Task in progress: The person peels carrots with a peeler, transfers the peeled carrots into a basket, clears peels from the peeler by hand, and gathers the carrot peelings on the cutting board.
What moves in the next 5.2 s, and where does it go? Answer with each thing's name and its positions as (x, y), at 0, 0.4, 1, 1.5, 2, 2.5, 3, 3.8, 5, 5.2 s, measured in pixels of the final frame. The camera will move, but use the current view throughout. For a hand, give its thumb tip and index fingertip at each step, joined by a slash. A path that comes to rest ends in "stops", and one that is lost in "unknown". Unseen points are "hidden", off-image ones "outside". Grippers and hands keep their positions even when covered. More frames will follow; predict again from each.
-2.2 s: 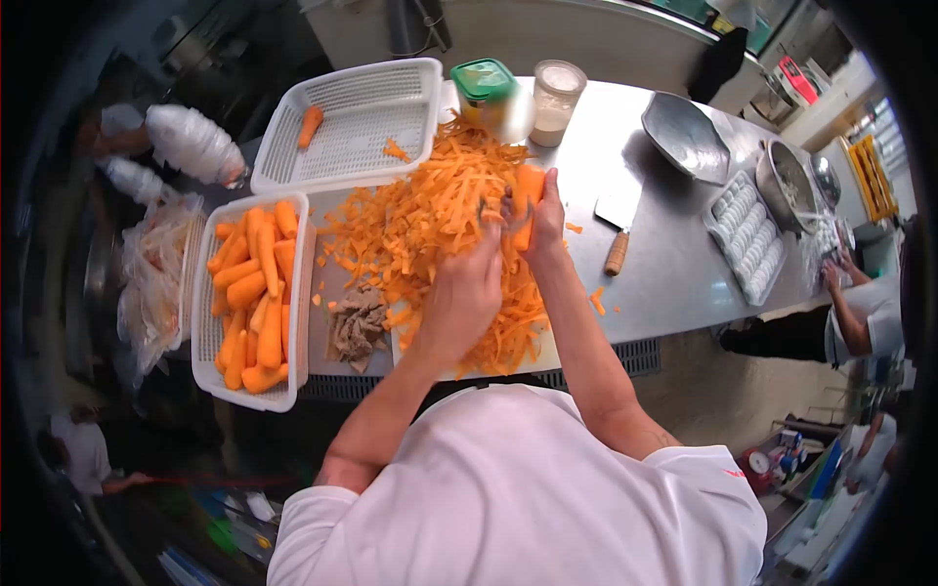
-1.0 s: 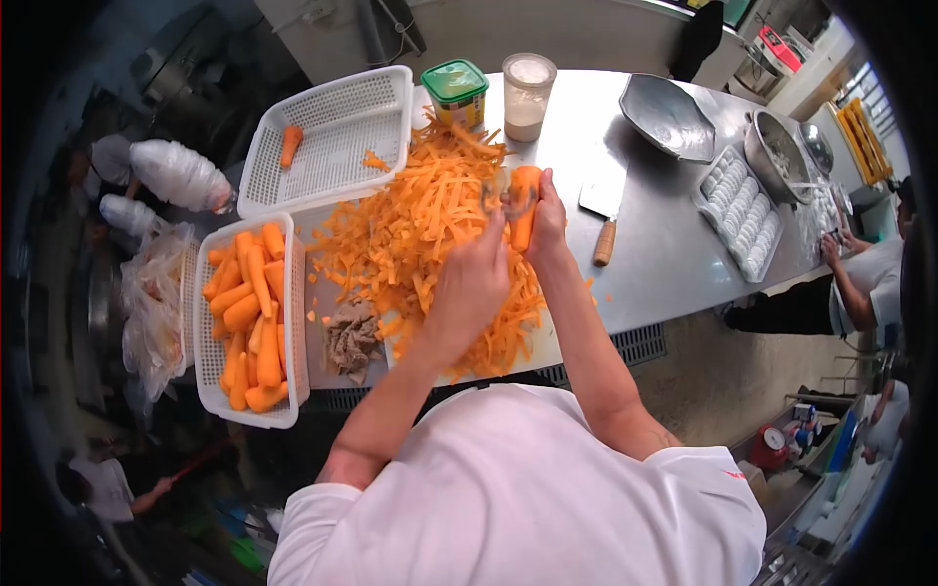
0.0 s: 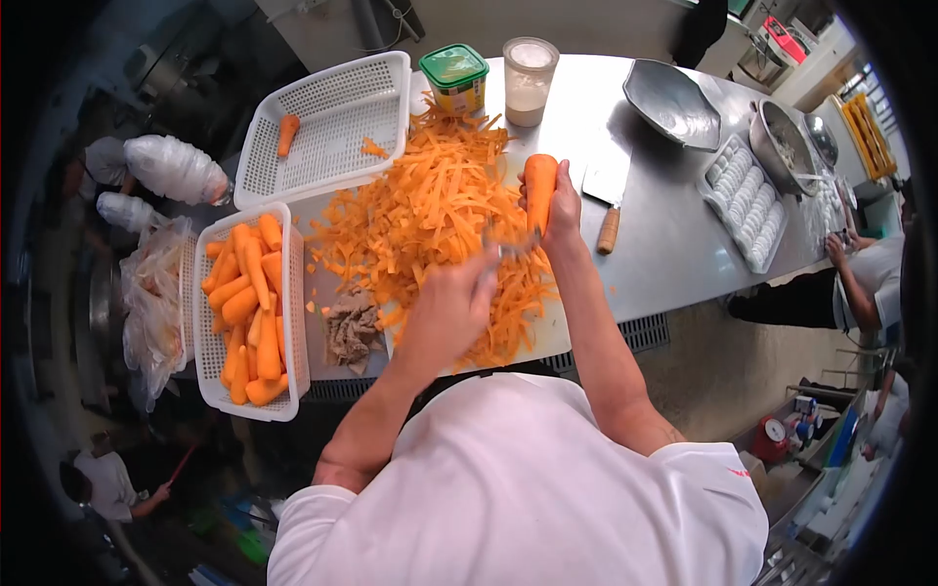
metal peeler: (498, 246) (494, 247) (489, 183) (491, 256) (366, 252) (437, 221) (434, 214) (418, 208) (422, 219) (431, 228)
tapered carrot: (539, 190) (537, 191) (520, 193) (532, 189) (508, 230) (476, 255) (473, 254) (463, 256) stops
left hand: (497, 288)/(500, 261) (491, 287)/(496, 258) (492, 224)/(489, 197) (483, 285)/(486, 259) (325, 217)/(330, 219) (400, 163)/(412, 171) (392, 160)/(401, 171) (394, 163)/(388, 168) (395, 177)/(389, 181) (389, 176)/(387, 181)
right hand: (569, 166)/(532, 169) (569, 167)/(530, 168) (550, 158)/(511, 159) (559, 161)/(522, 161) (517, 217)/(493, 218) (467, 284)/(464, 257) (475, 280)/(477, 236) (459, 292)/(464, 259) (459, 296)/(466, 263) (463, 287)/(474, 244)

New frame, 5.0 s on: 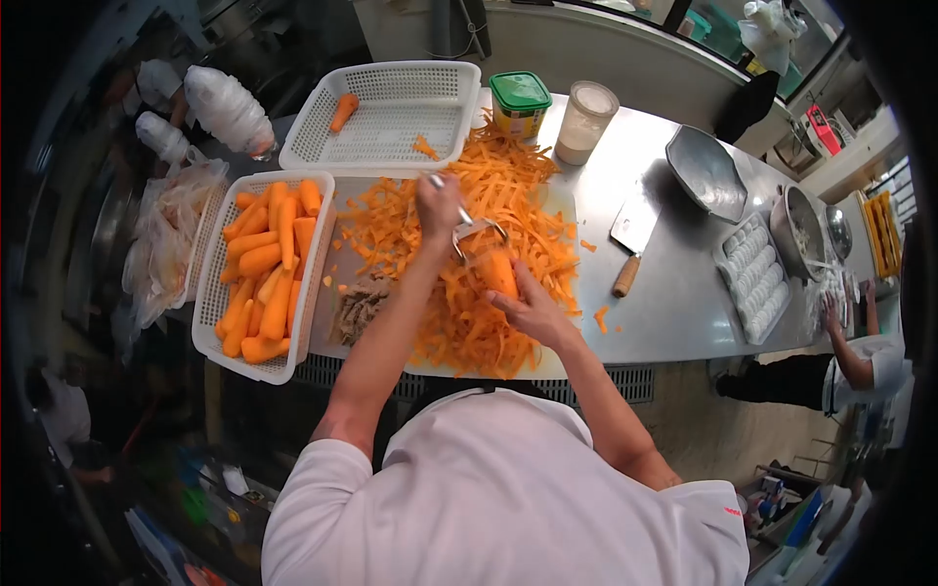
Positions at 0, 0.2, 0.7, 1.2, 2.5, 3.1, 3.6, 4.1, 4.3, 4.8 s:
metal peeler: (467, 221) (477, 231) (470, 218) (447, 213) (396, 317) (400, 332) (369, 277) (467, 197) (471, 207) (482, 198)
tapered carrot: (497, 271) (497, 269) (498, 264) (492, 266) (264, 285) stops
stubby carrot: (344, 111) (344, 111) (344, 111) (344, 111) (344, 111) (377, 113) (392, 90) (510, 174) (534, 185) (524, 210)
left hand: (453, 177)/(446, 179) (451, 174)/(446, 177) (448, 169)/(444, 175) (423, 168)/(412, 175) (372, 322)/(373, 325) (392, 339)/(386, 333) (367, 293)/(362, 273) (464, 232)/(462, 203) (463, 238)/(466, 212) (479, 225)/(479, 195)
right hand: (490, 298)/(500, 271) (494, 292)/(512, 255) (506, 293)/(515, 257) (511, 294)/(508, 259) (344, 134)/(340, 124) (356, 114)/(368, 104) (396, 51)/(372, 72) (542, 140)/(510, 144) (571, 153)/(534, 155) (556, 176)/(522, 177)

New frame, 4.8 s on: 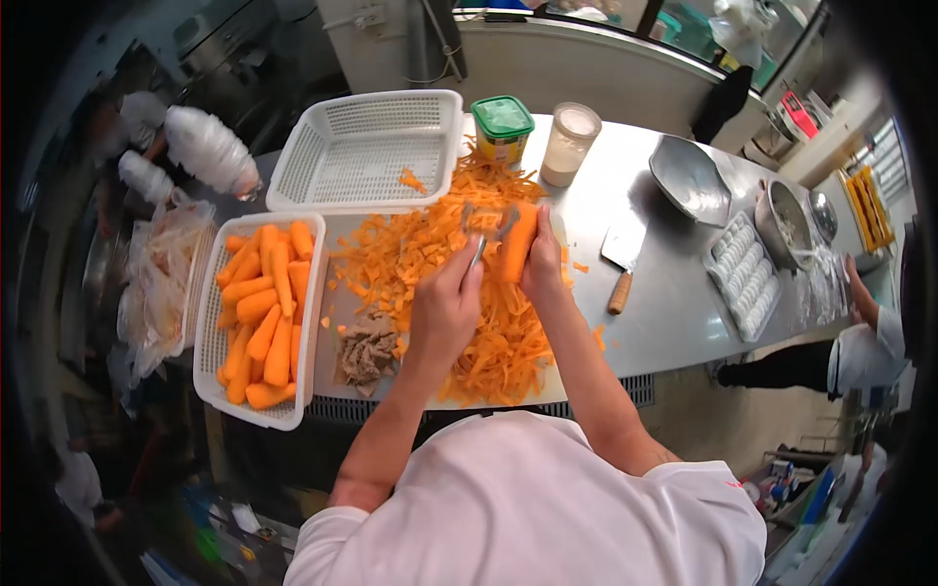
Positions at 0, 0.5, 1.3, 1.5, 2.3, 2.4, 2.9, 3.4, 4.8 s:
metal peeler: (481, 242) (468, 237) (474, 241) (488, 298) (494, 291) (491, 315) (481, 268) (486, 241) (485, 304)
stubby carrot: (517, 242) (502, 249) (516, 248) (529, 237) (532, 242) (539, 241) (532, 245) (517, 256) (525, 247)
left hand: (480, 270)/(477, 239) (468, 260)/(465, 235) (475, 270)/(473, 246) (486, 318)/(486, 291) (492, 318)/(490, 296) (483, 336)/(485, 314) (482, 294)/(482, 272) (486, 272)/(482, 247) (482, 329)/(480, 306)
right hand: (547, 207)/(514, 210) (531, 208)/(495, 214) (548, 207)/(509, 215) (556, 206)/(521, 214) (564, 205)/(526, 209) (570, 211)/(535, 213) (561, 213)/(524, 214) (546, 217)/(509, 220) (553, 214)/(520, 215)

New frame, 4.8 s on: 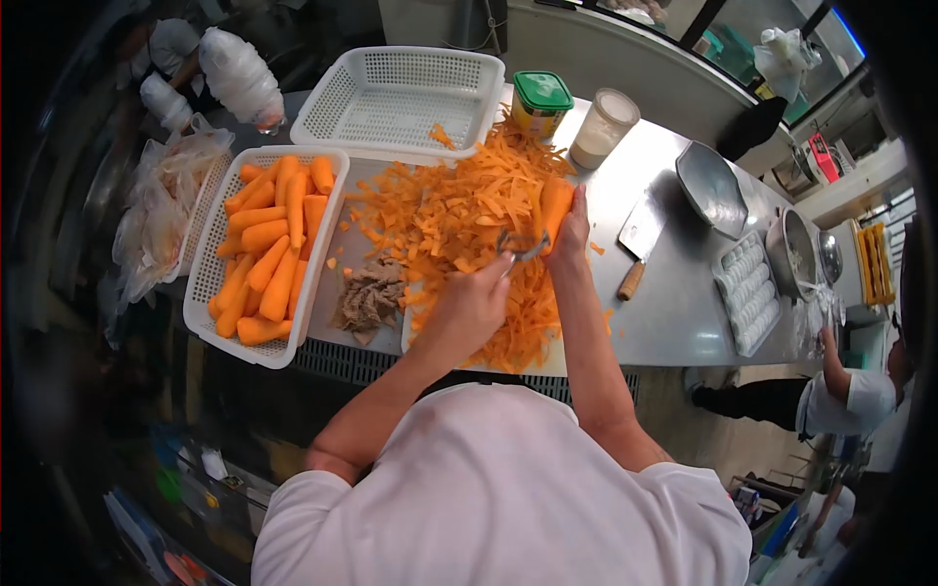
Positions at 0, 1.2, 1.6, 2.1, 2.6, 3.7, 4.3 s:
metal peeler: (514, 255) (468, 277) (415, 221) (501, 225) (472, 202) (466, 196) (462, 191)
stubby carrot: (554, 212) (579, 220) (525, 265) (514, 270) (520, 270) (521, 273) (531, 270)
left hand: (508, 279)/(508, 257) (456, 295)/(462, 275) (386, 174)/(401, 172) (489, 157)/(496, 166) (447, 147)/(452, 160) (471, 150)/(456, 149) (454, 150)/(440, 151)
right hand: (587, 185)/(554, 180) (616, 204)/(566, 194) (514, 276)/(515, 256) (508, 297)/(515, 254) (521, 294)/(531, 243) (514, 292)/(523, 254) (527, 287)/(537, 249)

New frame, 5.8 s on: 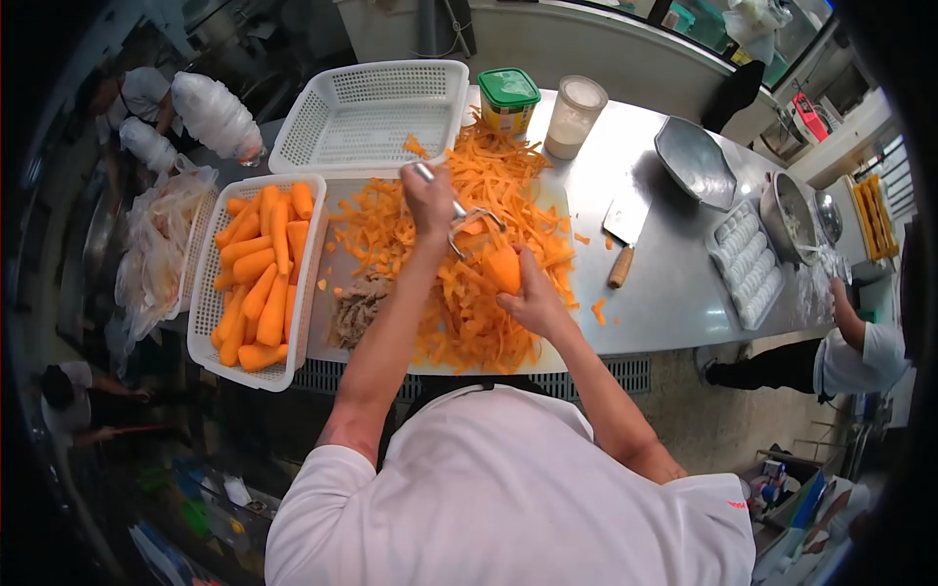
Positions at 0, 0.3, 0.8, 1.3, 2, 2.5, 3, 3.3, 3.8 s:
metal peeler: (460, 214) (466, 215) (444, 209) (380, 263) (355, 350) (359, 252) (355, 262) (405, 196) (454, 241)
stubby carrot: (501, 265) (507, 266) (510, 270) (512, 273) (269, 249) stops
pile of carrot peelings: (469, 249) (469, 249) (469, 249) (469, 249) (469, 249) (473, 251) (472, 243) (470, 270) (474, 261)
left hand: (445, 172)/(432, 175) (451, 168)/(438, 169) (431, 167)/(416, 168) (358, 216)/(347, 216) (315, 333)/(320, 335) (373, 247)/(367, 249) (370, 215)/(365, 209) (410, 196)/(405, 190) (460, 237)/(452, 219)
right hand: (501, 292)/(512, 246) (510, 287)/(520, 240) (515, 294)/(522, 250) (493, 296)/(499, 259) (370, 207)/(374, 172) (487, 211)/(505, 192) (502, 139)/(519, 141) (452, 171)/(458, 150) (473, 221)/(474, 193)

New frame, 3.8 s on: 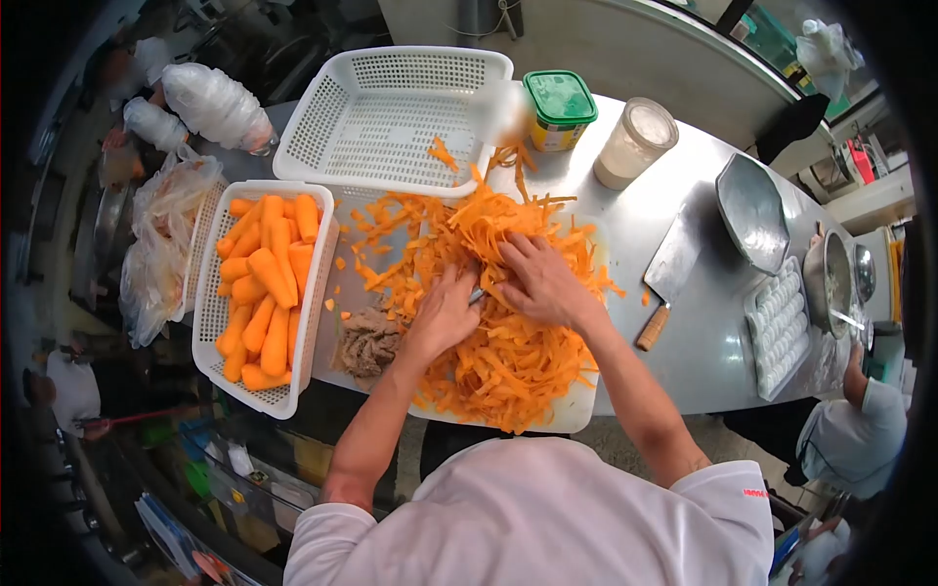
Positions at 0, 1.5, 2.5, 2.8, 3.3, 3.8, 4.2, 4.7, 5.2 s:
metal peeler: (475, 296) (574, 290) (658, 289) (636, 353) (577, 460) (461, 530) (447, 565) outside outside
cleaver with wooden handle: (670, 275) (666, 276) (680, 281) (678, 293) stops
left hand: (482, 295)/(475, 267) (635, 234)/(612, 221) (641, 252)/(642, 249) (599, 319)/(605, 308) (541, 474)/(551, 440) (419, 527)/(438, 510) (404, 559)/(423, 548) (389, 585)/(403, 575) outside/(433, 585)
right hand: (498, 286)/(504, 247) (647, 325)/(673, 314) (675, 335)/(691, 324) (644, 336)/(625, 319) (573, 393)/(571, 397) (529, 476)/(529, 481) (472, 546)/(472, 540) (498, 537)/(496, 531) (483, 542)/(486, 538)

